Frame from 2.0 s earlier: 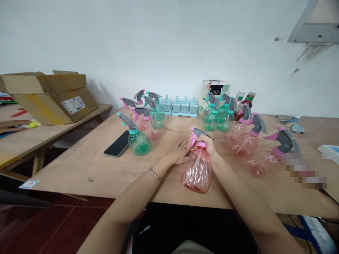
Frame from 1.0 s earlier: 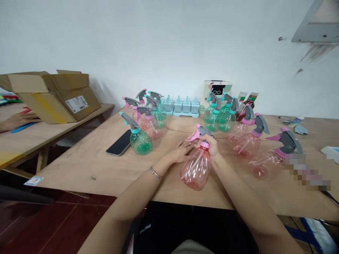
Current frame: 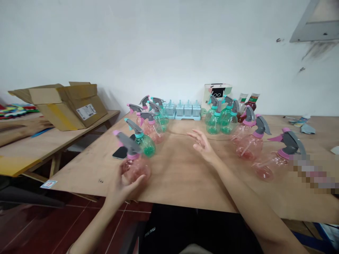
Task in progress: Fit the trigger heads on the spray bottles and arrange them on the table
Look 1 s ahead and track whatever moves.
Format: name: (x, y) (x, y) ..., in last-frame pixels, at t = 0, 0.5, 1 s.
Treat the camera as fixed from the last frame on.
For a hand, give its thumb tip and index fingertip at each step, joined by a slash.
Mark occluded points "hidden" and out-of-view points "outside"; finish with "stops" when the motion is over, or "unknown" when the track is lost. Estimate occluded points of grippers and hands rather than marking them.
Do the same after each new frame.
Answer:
left hand: (144, 174)/(133, 159) (140, 168)/(126, 158) (148, 186)/(143, 177)
right hand: (193, 145)/(192, 130) (196, 137)/(197, 133) (217, 127)/(221, 125)

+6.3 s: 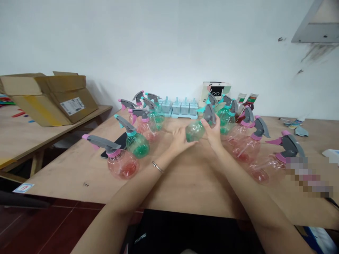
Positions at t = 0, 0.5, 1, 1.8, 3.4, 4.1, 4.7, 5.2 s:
green spray bottle: (197, 129) (173, 113) stops
green spray bottle: (209, 106) (209, 106) (206, 110) (200, 118) (192, 174) (192, 178) (191, 178) (193, 171)
left hand: (198, 142)/(190, 126) (179, 121)/(167, 115) (180, 121)/(166, 115) (198, 156)/(193, 144) (190, 167)/(193, 152) (191, 166)/(194, 151) (191, 166)/(194, 152) (190, 153)/(194, 148)
right hand: (202, 120)/(210, 114) (212, 122)/(216, 121) (210, 111)/(217, 108) (204, 108)/(207, 109) (195, 145)/(189, 140) (193, 145)/(188, 144) (192, 148)/(187, 145) (198, 142)/(192, 138)

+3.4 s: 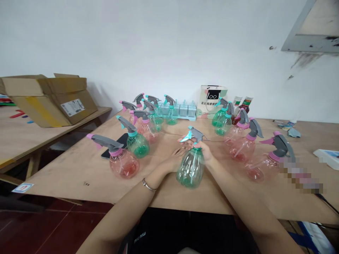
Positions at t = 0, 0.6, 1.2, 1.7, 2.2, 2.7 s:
green spray bottle: (191, 167) (190, 170) (190, 170) (191, 164) (197, 151) (172, 122)
left hand: (188, 166)/(191, 152) (189, 166)/(192, 151) (189, 166)/(192, 152) (188, 153)/(192, 148) (198, 164)/(193, 141) (177, 131)/(166, 122)
right hand: (193, 145)/(187, 140) (191, 145)/(187, 143) (190, 147)/(185, 145) (196, 141)/(190, 138) (197, 136)/(200, 125) (191, 146)/(201, 135)

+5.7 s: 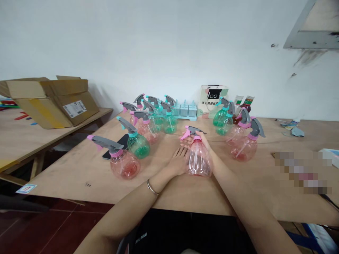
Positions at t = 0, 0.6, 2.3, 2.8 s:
pink spray bottle: (199, 157) (199, 167) hidden (172, 136)
right hand: (194, 130)/(185, 133) (199, 136)/(192, 138) unknown

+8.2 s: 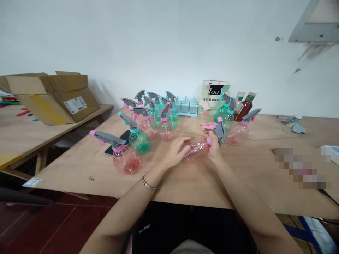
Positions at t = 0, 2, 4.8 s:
pink spray bottle: (198, 149) (162, 141) (162, 141)
pink spray bottle: (238, 133) (238, 134) (196, 164)
left hand: (189, 146)/(190, 139) (172, 157)/(167, 144) unknown
right hand: (210, 131)/(205, 130) (241, 122)/(253, 118) (199, 137)/(194, 136)

